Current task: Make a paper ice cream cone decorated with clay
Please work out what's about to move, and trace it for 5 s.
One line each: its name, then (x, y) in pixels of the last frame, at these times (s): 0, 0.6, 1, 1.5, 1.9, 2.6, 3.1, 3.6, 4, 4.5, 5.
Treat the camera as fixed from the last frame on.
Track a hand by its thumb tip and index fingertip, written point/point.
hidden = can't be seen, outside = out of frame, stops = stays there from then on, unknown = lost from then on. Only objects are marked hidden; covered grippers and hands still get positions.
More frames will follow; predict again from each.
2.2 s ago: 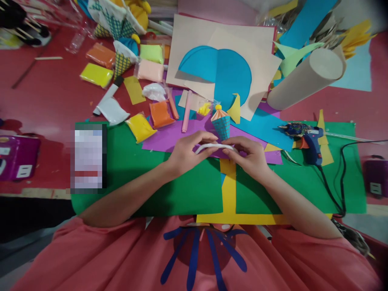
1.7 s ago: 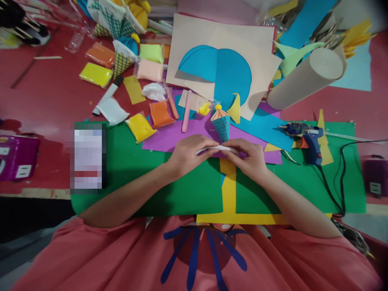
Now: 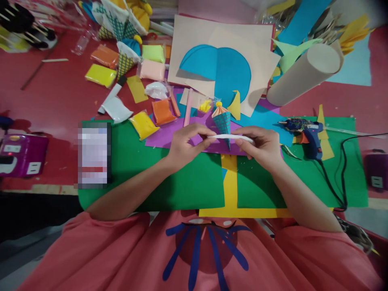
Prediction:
white clay strip: (231, 137) (235, 130) (232, 132) (242, 122) (233, 136) (246, 123) (230, 130) (228, 133) (222, 136) (226, 139) (225, 141)
teal paper ice cream cone with peach top: (222, 121) (222, 121) (222, 121) (222, 123) (216, 126) (212, 128) (211, 130) (214, 133) (212, 133) (212, 134) (215, 136)
left hand: (216, 138)/(214, 137) (215, 135)/(212, 128) (209, 131)/(205, 125) (211, 131)/(214, 116) (214, 130)/(213, 116) (225, 138)/(216, 128) (227, 142)/(215, 129) (227, 142)/(217, 128) (216, 131)/(218, 124) (212, 130)/(222, 128) (211, 131)/(226, 130)
right hand: (231, 140)/(228, 135) (236, 131)/(234, 134) (233, 127)/(230, 135) (243, 119)/(239, 126) (235, 130)/(229, 137) (249, 123)/(245, 121) (234, 133)/(230, 129) (231, 136)/(227, 133) (228, 140)/(223, 137) (228, 144)/(228, 137) (228, 141)/(228, 140)

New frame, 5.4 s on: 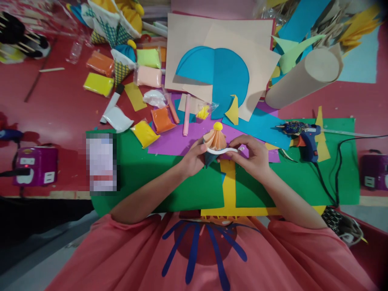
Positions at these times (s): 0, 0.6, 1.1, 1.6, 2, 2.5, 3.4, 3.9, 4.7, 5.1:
white clay strip: (222, 151) (222, 151) (220, 151) (220, 152) (219, 154) (217, 154) (220, 146) (222, 138) stops
left hand: (209, 143)/(225, 135) (210, 134)/(226, 138) (208, 129)/(227, 140) (207, 128)/(226, 135) (212, 130)/(225, 146) (211, 131)/(232, 146) (212, 131)/(229, 140) (220, 142)/(220, 141) (219, 145)/(218, 147) (219, 144)/(221, 152)
right hand: (225, 152)/(228, 150) (226, 151)/(229, 149) (225, 151)/(228, 151) (224, 151)/(233, 147) (222, 157)/(231, 146) (221, 158)/(227, 135) (226, 149)/(228, 133) (229, 147)/(229, 133) (231, 146)/(234, 141) (231, 143)/(233, 142)

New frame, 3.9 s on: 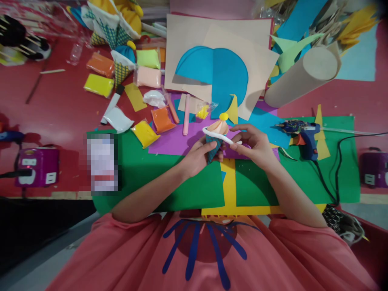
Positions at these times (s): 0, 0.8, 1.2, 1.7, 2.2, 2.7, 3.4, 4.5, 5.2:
white clay strip: (221, 137) (224, 139) (223, 139) (223, 140) (223, 137) (224, 143) (226, 149) (219, 151) (218, 156)
teal paper ice cream cone with peach top: (216, 138) (214, 139) (215, 139) (218, 142) (219, 141) (220, 143) (226, 150) (216, 149) (215, 150)
left hand: (220, 141)/(220, 140) (219, 144)/(218, 146) (218, 143)/(221, 151) (217, 145)/(226, 154) (221, 144)/(227, 151) (224, 151)/(225, 153) (223, 154)/(231, 154) (219, 156)/(213, 132) (223, 161)/(215, 138)
right hand: (228, 146)/(229, 132) (231, 145)/(234, 140) (231, 142)/(233, 140) (231, 144)/(229, 145) (235, 142)/(234, 142) (231, 143)/(233, 145) (233, 151)/(227, 133) (224, 152)/(223, 145) (224, 155)/(222, 151)

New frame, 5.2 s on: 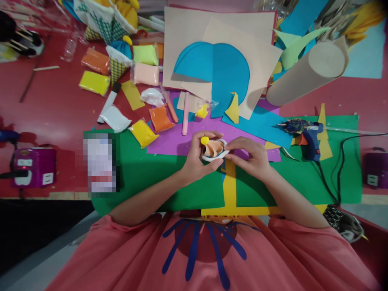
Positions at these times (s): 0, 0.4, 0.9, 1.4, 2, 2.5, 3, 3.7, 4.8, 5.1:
white clay strip: (218, 157) (219, 150) (219, 145) (228, 147) (222, 144) (223, 138) (220, 137) (222, 140) (222, 143) (223, 146)
teal paper ice cream cone with peach top: (215, 151) (216, 153) (218, 151) (224, 140) (222, 141) (222, 141) (221, 141) (221, 144) stops
left hand: (223, 162)/(215, 138) (217, 155)/(211, 134) (210, 152)/(209, 124) (212, 150)/(217, 141) (214, 150)/(214, 141) (216, 140)/(208, 143) (214, 151)/(214, 133) (215, 144)/(218, 139) (211, 144)/(215, 142) (213, 146)/(212, 146)
right hand: (224, 156)/(223, 152) (224, 156)/(229, 147) (220, 158)/(212, 154) (216, 155)/(221, 136) (217, 155)/(215, 138) (218, 152)/(217, 147) (221, 148)/(213, 143) (218, 156)/(212, 144) (217, 158)/(209, 144) (216, 160)/(211, 144)

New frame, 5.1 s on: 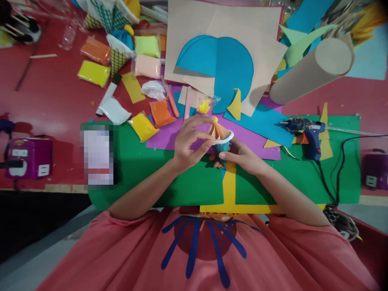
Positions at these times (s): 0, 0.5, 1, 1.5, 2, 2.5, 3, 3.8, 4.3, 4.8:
white clay strip: (224, 141) (224, 133) (223, 138) (224, 140) (226, 143) (227, 145) (224, 141) stops
left hand: (214, 141)/(214, 141) (215, 140)/(216, 133) (216, 143)/(216, 136) (217, 147)/(218, 138) (217, 145)/(215, 141) (219, 149)/(220, 141) (216, 145)/(216, 141) (216, 144)/(214, 138) (217, 142)/(215, 138) (218, 143)/(217, 137)
right hand: (217, 155)/(212, 140) (220, 151)/(213, 143) (215, 158)/(212, 146) (221, 151)/(215, 139) (217, 154)/(215, 136) (216, 153)/(217, 134) (219, 152)/(217, 136) (225, 144)/(218, 140) (221, 146)/(218, 134) (218, 150)/(224, 134)

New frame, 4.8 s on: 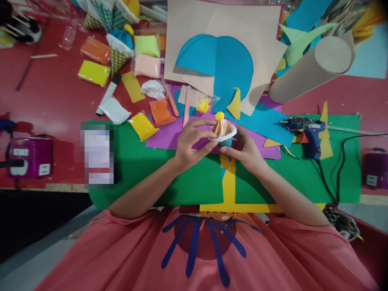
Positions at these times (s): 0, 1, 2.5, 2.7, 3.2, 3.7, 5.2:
white clay strip: (225, 137) (225, 136) (221, 139) (222, 137) (215, 137) hidden (219, 137)
teal paper ice cream cone with peach top: (224, 136) (223, 136) (220, 138) (221, 137) (215, 135) hidden (218, 138)
left hand: (217, 141)/(216, 136) (215, 139)/(220, 132) (217, 147)/(217, 131) (217, 141)/(219, 135) (218, 148)/(211, 112) unknown
right hand: (218, 149)/(224, 133) (223, 144)/(226, 133) (223, 146)/(228, 129) (220, 147)/(224, 127) (221, 144)/(222, 132) (230, 139)/(228, 134) (226, 146)/(224, 144)

